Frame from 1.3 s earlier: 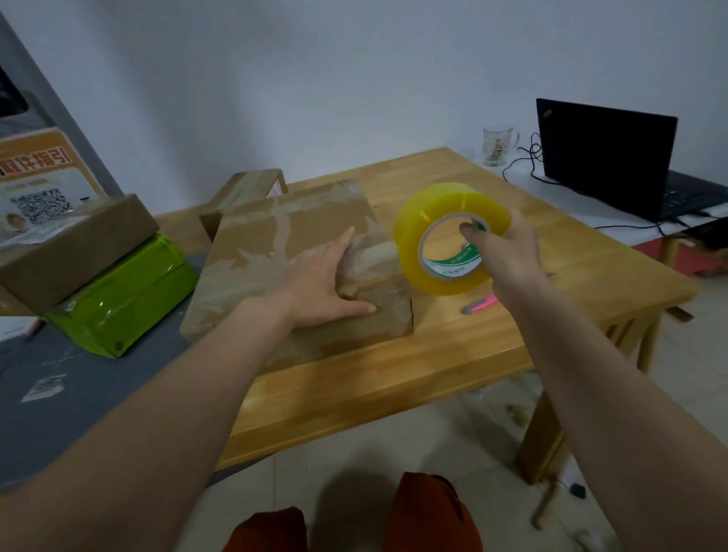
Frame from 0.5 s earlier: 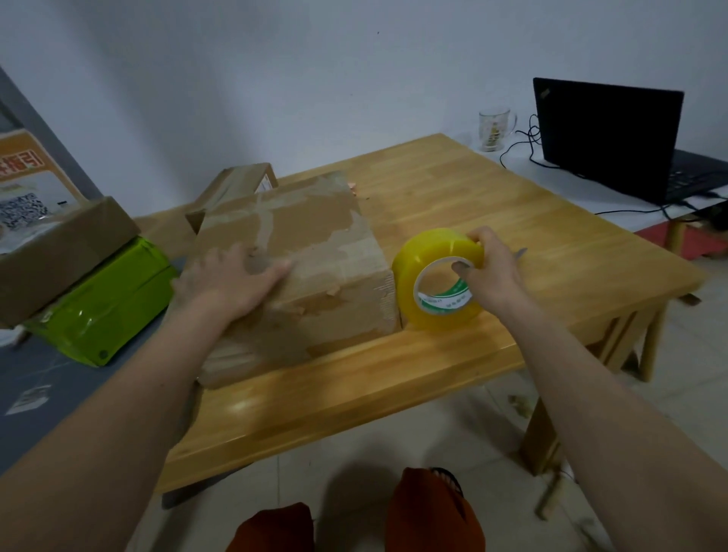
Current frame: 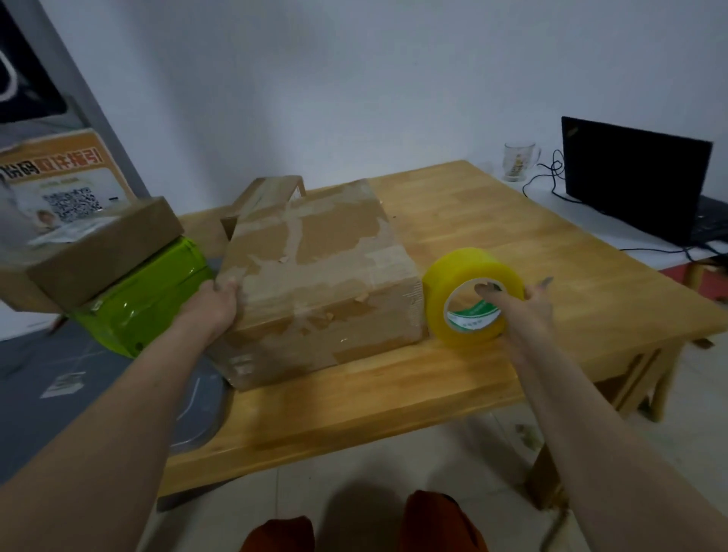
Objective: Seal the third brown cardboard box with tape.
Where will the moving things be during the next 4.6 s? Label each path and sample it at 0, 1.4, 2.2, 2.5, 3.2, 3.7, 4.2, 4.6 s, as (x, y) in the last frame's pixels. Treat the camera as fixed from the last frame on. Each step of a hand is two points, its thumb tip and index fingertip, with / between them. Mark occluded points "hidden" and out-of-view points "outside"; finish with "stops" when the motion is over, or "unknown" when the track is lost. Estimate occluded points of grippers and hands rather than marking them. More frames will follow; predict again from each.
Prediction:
large taped brown cardboard box: (318, 279) (328, 281) (319, 274) (296, 263) (310, 265) (301, 277) (291, 271) (278, 213)
yellow packing tape roll: (473, 297) (324, 88) (407, 152) (393, 170) (390, 185) (388, 229) (380, 228) (372, 148)
left hand: (228, 276)/(212, 288) (276, 197)/(192, 101) (239, 215)/(240, 163) (293, 198)/(312, 140) (249, 245)/(146, 159) (325, 195)/(305, 150) (214, 183)/(224, 206) (212, 257)/(199, 217)
right hand: (473, 286)/(492, 282) (341, 69)/(341, 53) (416, 136)/(418, 119) (402, 157)/(405, 142) (396, 175)/(396, 161) (392, 225)/(403, 209) (348, 244)/(328, 282) (347, 191)/(334, 213)

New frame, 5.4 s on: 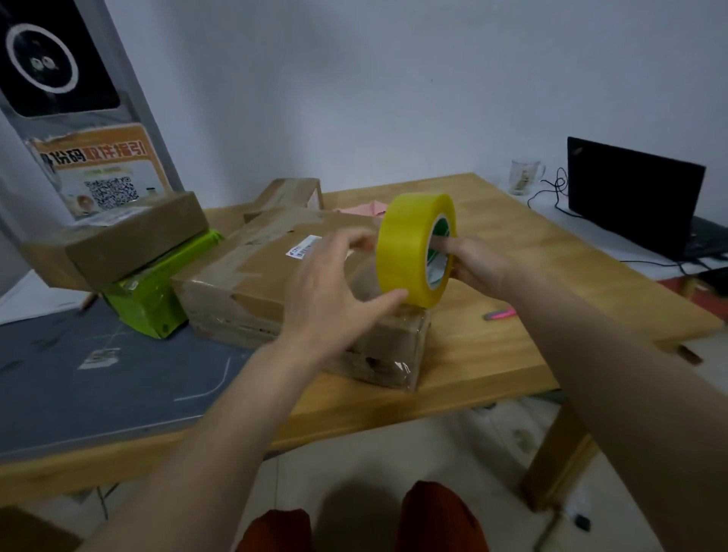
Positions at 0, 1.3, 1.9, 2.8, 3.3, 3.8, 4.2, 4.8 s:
yellow packing tape roll: (416, 248) (439, 213) (457, 216) (451, 212) (447, 210) (444, 208) (442, 208) (430, 203)
pink utility knife: (505, 313) (505, 313) (505, 313) (529, 290) (543, 276) (516, 273) (510, 275) (544, 273)
left hand: (418, 291)/(389, 245) (456, 268)/(446, 245) (460, 261)/(469, 236) (457, 252)/(459, 227) (457, 257)/(458, 230) (460, 258)/(454, 230) (459, 258)/(456, 230) (452, 249)/(445, 222)
right hand: (420, 239)/(412, 239) (449, 191)/(451, 205) (473, 207)/(470, 190) (523, 273)/(519, 270) (562, 266)/(550, 262) (526, 262)/(521, 256) (513, 264)/(515, 260) (558, 264)/(552, 266)

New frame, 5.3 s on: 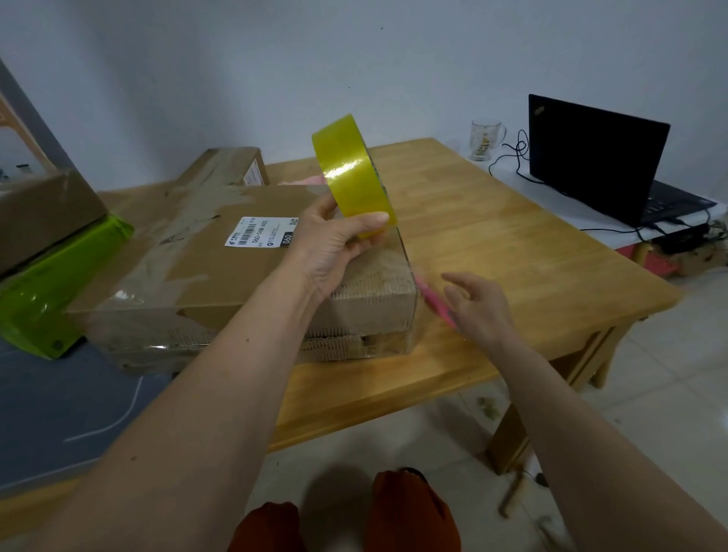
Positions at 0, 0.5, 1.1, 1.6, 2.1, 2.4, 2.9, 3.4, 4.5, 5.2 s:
large taped brown cardboard box: (245, 273) (245, 272) (265, 275) (262, 274) (283, 270) (296, 261) (296, 259) (294, 261) (335, 251) (335, 251)
yellow packing tape roll: (353, 175) (340, 177) (324, 176) (323, 176) (70, 174) outside outside outside outside (3, 378)
left hand: (389, 223)/(373, 189) (381, 220)/(364, 191) (379, 224)/(353, 192) (378, 227)/(353, 192) (171, 222)/(122, 194) (93, 273)/(37, 250) (63, 286)/(1, 267) (86, 287)/(7, 239) (93, 366)/(85, 318) (78, 427)/(70, 381)
right hand: (444, 285)/(442, 276) (343, 286)/(361, 260) (375, 260)/(386, 233) (400, 253)/(389, 242) (301, 263)/(325, 223) (216, 343)/(230, 274) (262, 327)/(247, 282) (369, 278)/(408, 238) (137, 348)/(133, 351) (120, 408)/(122, 401)

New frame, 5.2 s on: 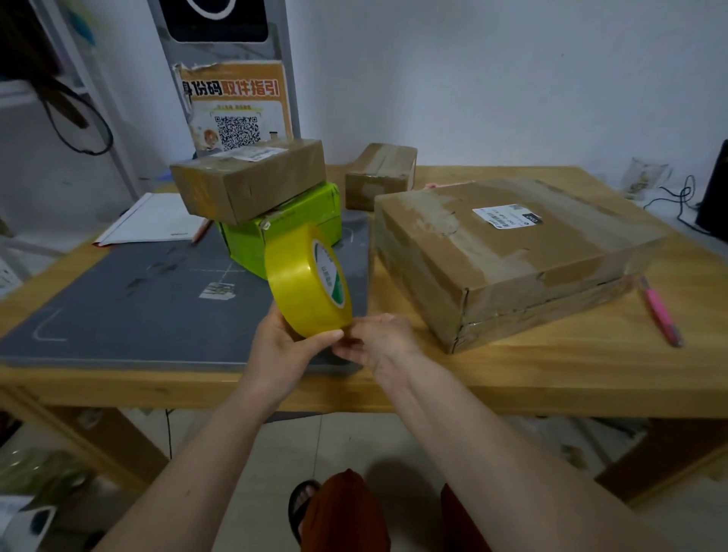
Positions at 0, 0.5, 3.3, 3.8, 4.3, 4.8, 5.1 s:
large taped brown cardboard box: (506, 253) (506, 253) (582, 256) (568, 204) (523, 177) (493, 203) (479, 247)
yellow packing tape roll: (307, 282) (326, 289) stops
left hand: (341, 334)/(322, 300) (335, 339)/(322, 289) (711, 201)/(656, 106) (476, 201)/(479, 238) (462, 250)/(511, 275) (448, 254)/(497, 269) (430, 243)/(455, 247)
right hand: (341, 332)/(346, 328) (344, 354)/(341, 348) (612, 297)/(598, 301) (719, 207)/outside (613, 238)/(634, 106) (660, 216)/(636, 141) (594, 269)/(602, 228)

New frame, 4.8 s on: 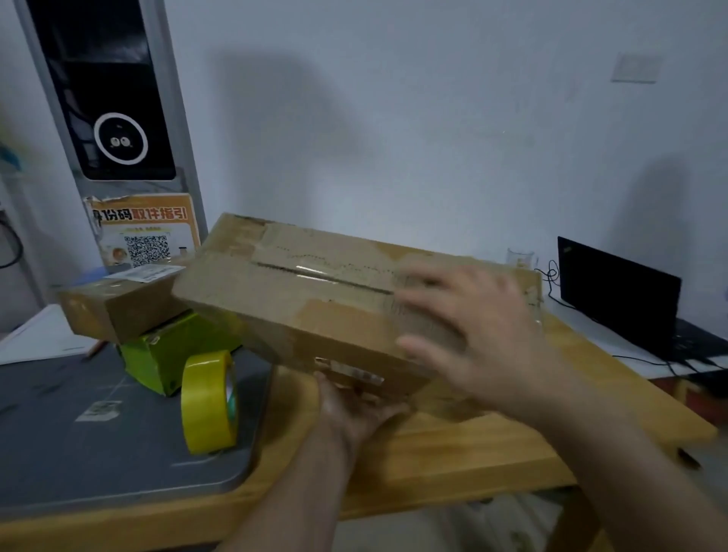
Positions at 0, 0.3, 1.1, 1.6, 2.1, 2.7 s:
large taped brown cardboard box: (353, 310) (348, 347) (365, 310) (409, 269) (320, 244) (331, 266)
left hand: (327, 353)/(377, 361) (305, 346)/(333, 346) (288, 328)/(320, 347) (395, 295)/(347, 278) (346, 248)/(321, 276) (371, 301)/(361, 309)
right hand: (399, 336)/(393, 279) (399, 370)/(412, 333) (326, 434)/(344, 373) (422, 361)/(448, 327) (376, 350)/(402, 313) (391, 361)/(409, 331)

